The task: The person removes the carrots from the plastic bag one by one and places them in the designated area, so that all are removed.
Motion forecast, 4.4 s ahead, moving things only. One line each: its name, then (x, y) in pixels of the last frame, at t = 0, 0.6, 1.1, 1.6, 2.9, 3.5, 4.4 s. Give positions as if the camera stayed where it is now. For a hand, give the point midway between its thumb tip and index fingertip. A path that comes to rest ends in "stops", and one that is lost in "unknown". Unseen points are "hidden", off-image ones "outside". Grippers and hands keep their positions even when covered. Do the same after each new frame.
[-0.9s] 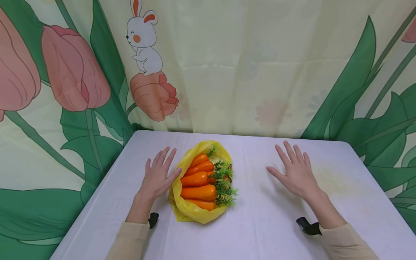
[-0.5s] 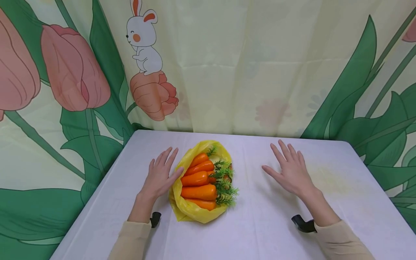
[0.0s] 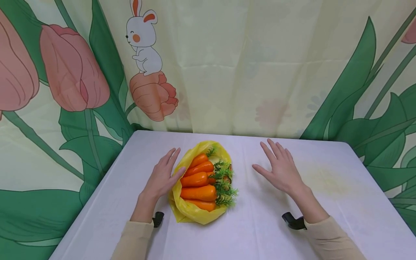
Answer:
right hand: (261, 155) (247, 153) (231, 156) (215, 164) (197, 177) (195, 176) (193, 182)

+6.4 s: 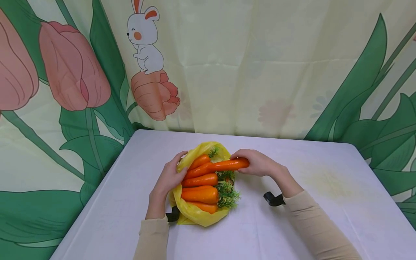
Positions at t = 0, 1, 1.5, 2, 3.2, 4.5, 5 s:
orange carrot with green top: (232, 165) (250, 153) (252, 151) (251, 152) (252, 151) hidden (252, 151)
right hand: (237, 166) (257, 154) (260, 151) (204, 163) (261, 150) unknown

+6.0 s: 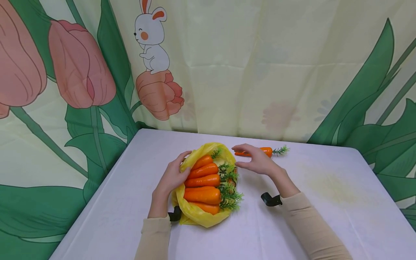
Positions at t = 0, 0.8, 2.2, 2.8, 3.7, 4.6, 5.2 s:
orange carrot with green top: (203, 181) (203, 181) (204, 181) (208, 177) (233, 163) (255, 158) (259, 163)
right hand: (236, 158) (218, 167) (211, 182) (217, 178) (242, 165) (266, 159) (269, 164)

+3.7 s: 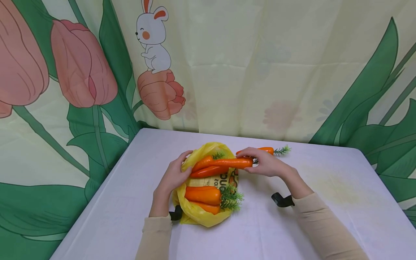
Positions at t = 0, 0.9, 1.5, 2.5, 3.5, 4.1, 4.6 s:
orange carrot with green top: (234, 163) (256, 157) (260, 162) stops
right hand: (243, 164) (267, 159) (270, 164) (273, 163) (271, 158) (253, 161) (237, 161)

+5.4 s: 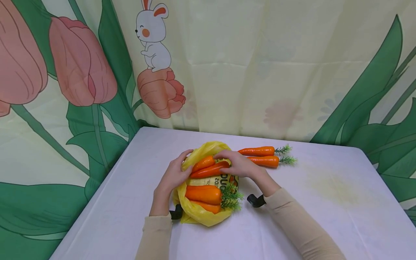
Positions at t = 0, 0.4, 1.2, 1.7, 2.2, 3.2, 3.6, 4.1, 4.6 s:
orange carrot with green top: (211, 170) (211, 171) (211, 172) (217, 168) (231, 166) (254, 167) (259, 169) (261, 175) (262, 174)
right hand: (219, 165) (217, 170) (218, 172) (225, 169) (238, 167) (259, 170) (264, 171) (268, 176) (271, 175)

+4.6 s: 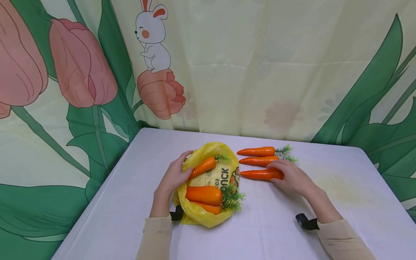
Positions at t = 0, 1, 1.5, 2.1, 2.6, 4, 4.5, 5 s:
right hand: (272, 175) (274, 174) (274, 172) (257, 167) (240, 168) (211, 182) (206, 192) (204, 198)

